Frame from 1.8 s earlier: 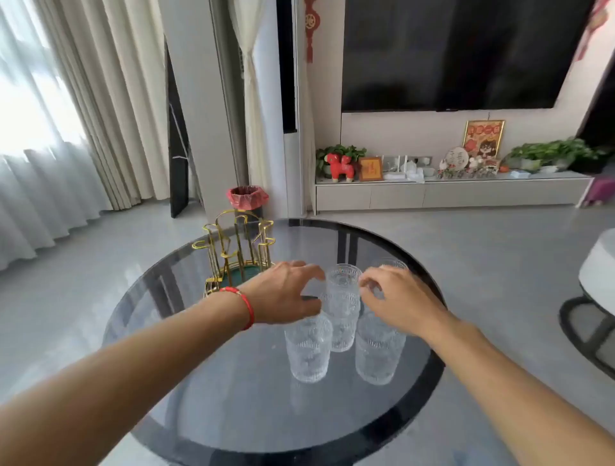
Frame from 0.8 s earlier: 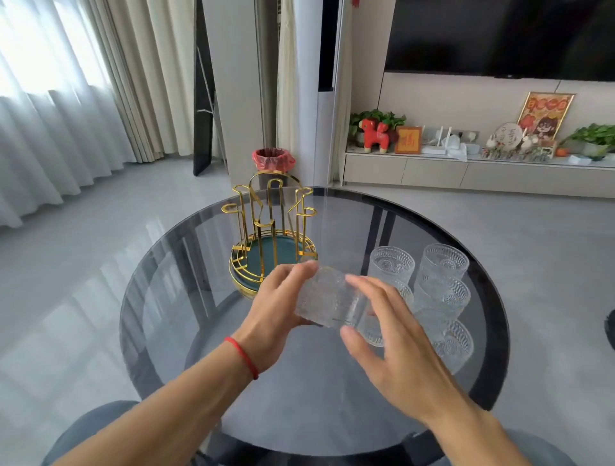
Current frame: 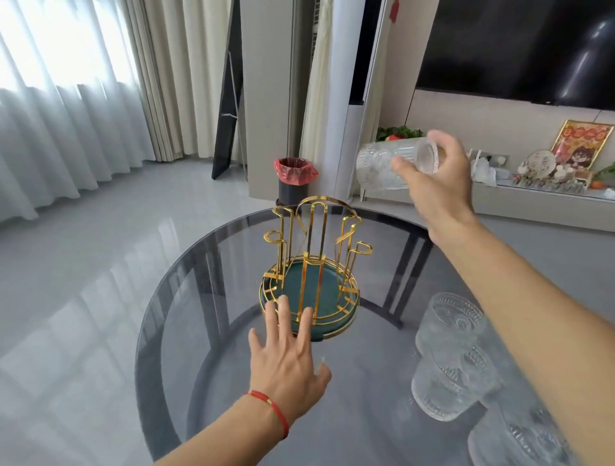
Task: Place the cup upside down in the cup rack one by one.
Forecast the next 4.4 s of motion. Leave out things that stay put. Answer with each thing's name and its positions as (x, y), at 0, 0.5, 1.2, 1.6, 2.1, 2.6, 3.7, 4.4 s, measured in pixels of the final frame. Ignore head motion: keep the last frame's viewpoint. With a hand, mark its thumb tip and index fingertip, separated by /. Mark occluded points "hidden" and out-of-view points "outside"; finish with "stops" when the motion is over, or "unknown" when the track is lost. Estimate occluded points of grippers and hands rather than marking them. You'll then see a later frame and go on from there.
clear ribbed glass cup: (396, 164) (316, 226) stops
clear ribbed glass cup: (517, 437) (517, 437) (517, 437) (517, 437) (517, 437) (519, 448) (422, 222) (281, 190)
left hand: (328, 357)/(308, 303) (332, 364)/(316, 309) (327, 361)/(311, 308) (403, 390)/(395, 342) outside/(514, 400) outside/(530, 393) (325, 334)/(319, 309) (319, 342)/(314, 312)
right hand: (397, 156)/(427, 133) (316, 219)/(301, 195) (340, 199)/(327, 182) (454, 330)/(434, 318) (528, 364)/(525, 368) (543, 369)/(543, 381) (445, 205)/(467, 189) (271, 168)/(282, 144)

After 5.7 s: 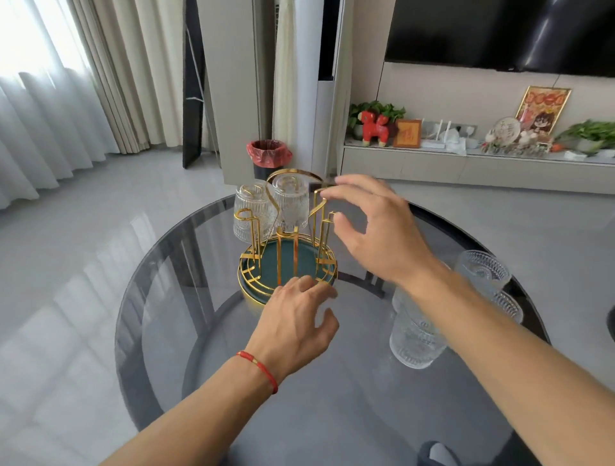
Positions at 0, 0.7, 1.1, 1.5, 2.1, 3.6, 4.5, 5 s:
clear ribbed glass cup: (418, 337) (418, 337) (405, 342) (359, 302) (381, 177) (324, 211) stops
clear ribbed glass cup: (503, 311) (503, 311) (503, 311) (503, 311) (503, 311) (503, 311) (471, 335) (373, 324)
left hand: (332, 309)/(334, 293) (456, 350)/(422, 280) (439, 356)/(406, 290) (342, 284)/(351, 284) (324, 338)/(329, 280) (351, 326)/(346, 284) (407, 343)/(391, 304) (362, 306)/(348, 283)
right hand: (340, 212)/(326, 193) (458, 298)/(448, 298) (456, 293)/(445, 299) (386, 304)/(376, 267) (385, 163)/(398, 130) (396, 252)/(387, 227) (454, 348)/(473, 295) (366, 335)/(371, 277)

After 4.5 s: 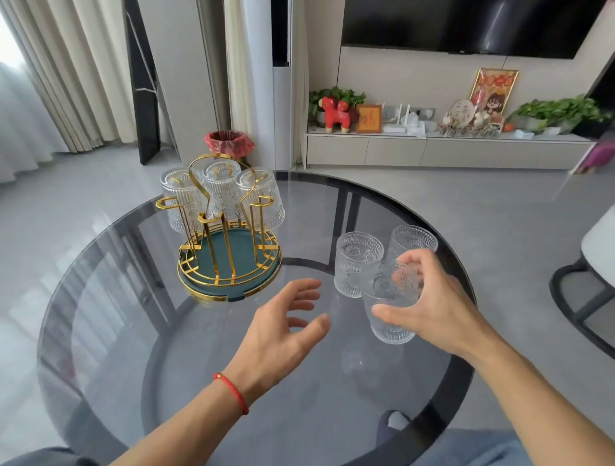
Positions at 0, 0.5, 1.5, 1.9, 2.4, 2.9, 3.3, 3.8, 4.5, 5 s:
clear ribbed glass cup: (391, 302) (299, 298) (176, 185) (187, 222) (181, 229) stops
clear ribbed glass cup: (357, 263) (357, 263) (357, 263) (357, 263) (357, 263) (357, 263) (357, 263) (282, 292) (306, 213) (259, 208)
left hand: (330, 314)/(319, 279) (277, 281)/(276, 262) (251, 321)/(255, 281) (248, 323)/(244, 306) (255, 310)/(248, 301) (278, 287)/(281, 268) (289, 299)/(291, 274) (300, 296)/(273, 266) (271, 326)/(263, 275) (271, 330)/(263, 304)
right hand: (375, 314)/(396, 264) (283, 309)/(298, 255) (137, 178)/(162, 129) (155, 214)/(186, 174) (170, 213)/(196, 189) (336, 255)/(343, 233) (339, 271)/(356, 227) (270, 326)/(273, 249) (306, 209)/(336, 178) (247, 205)/(275, 166)

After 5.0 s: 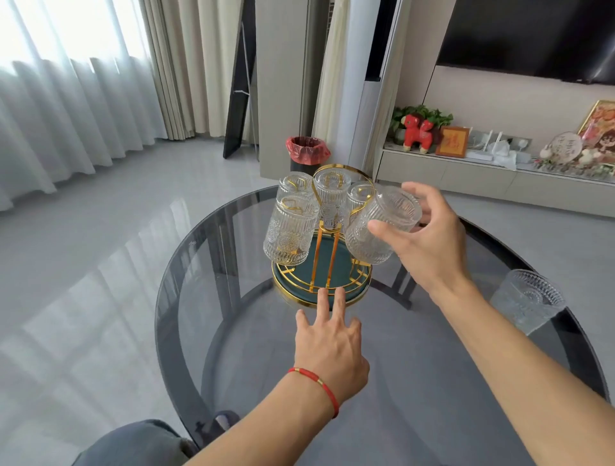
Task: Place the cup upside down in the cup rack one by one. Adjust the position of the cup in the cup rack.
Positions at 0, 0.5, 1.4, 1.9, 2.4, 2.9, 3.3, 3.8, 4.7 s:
clear ribbed glass cup: (381, 226) (371, 242) stops
clear ribbed glass cup: (526, 302) (526, 302) (523, 304) (431, 326) (392, 283) (345, 212) (328, 245) (325, 252) (325, 252)
left hand: (361, 351)/(352, 321) (359, 351)/(351, 327) (394, 333)/(404, 308) (450, 346)/(412, 288) (344, 269)/(339, 245) (354, 342)/(345, 306) (351, 347)/(342, 314) (352, 344)/(348, 310) (369, 346)/(371, 306)
right hand: (370, 221)/(402, 185) (356, 248)/(391, 204) (502, 309)/(558, 283) (420, 361)/(422, 291) (416, 283)/(418, 250) (335, 206)/(351, 154) (311, 238)/(323, 200) (361, 236)/(364, 213) (374, 248)/(372, 219)

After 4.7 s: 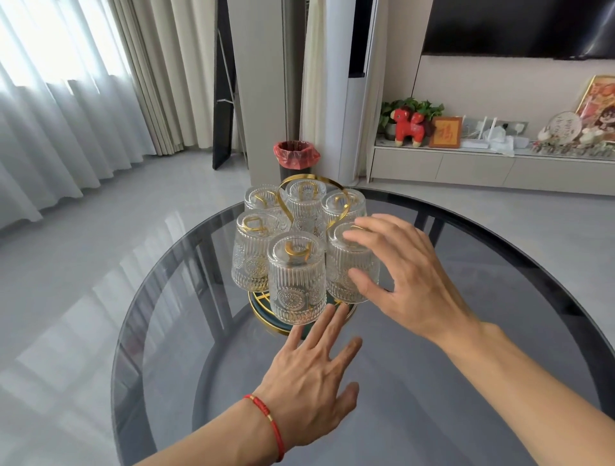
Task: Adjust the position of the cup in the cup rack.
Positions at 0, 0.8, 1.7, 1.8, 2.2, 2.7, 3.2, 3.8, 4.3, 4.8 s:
left hand: (358, 381)/(359, 330) (359, 382)/(358, 333) (357, 383)/(354, 341) (357, 383)/(355, 341) (358, 382)/(355, 339) (359, 382)/(356, 339) (359, 382)/(357, 337) (358, 384)/(354, 344) stops
right hand: (353, 268)/(349, 234) (367, 264)/(362, 235) (364, 187)/(336, 204) (365, 186)/(337, 203) (375, 184)/(348, 199) (366, 184)/(346, 195) (360, 175)/(344, 196) (294, 136)/(297, 198) (286, 130)/(298, 194) (293, 137)/(301, 190)

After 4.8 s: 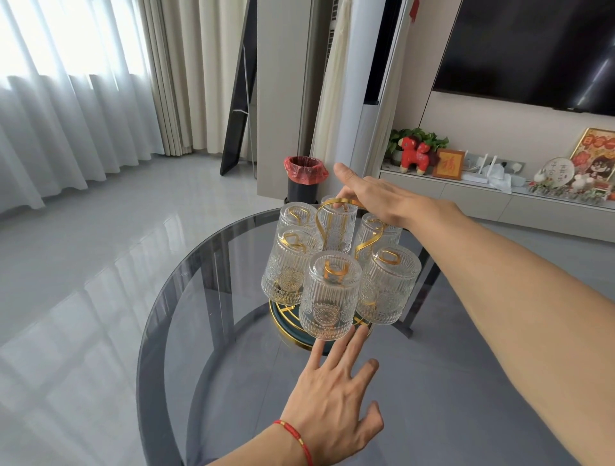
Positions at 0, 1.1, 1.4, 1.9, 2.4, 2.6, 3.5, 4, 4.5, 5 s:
clear ribbed glass cup: (336, 225) (321, 228) stops
right hand: (337, 162)/(333, 210) (321, 169)/(314, 205) (316, 189)/(300, 220) (310, 190)/(296, 219) (296, 191)/(291, 210) (296, 191)/(289, 210) (313, 178)/(308, 193) (297, 276)/(296, 239) (282, 284)/(280, 238) (282, 289)/(278, 242)

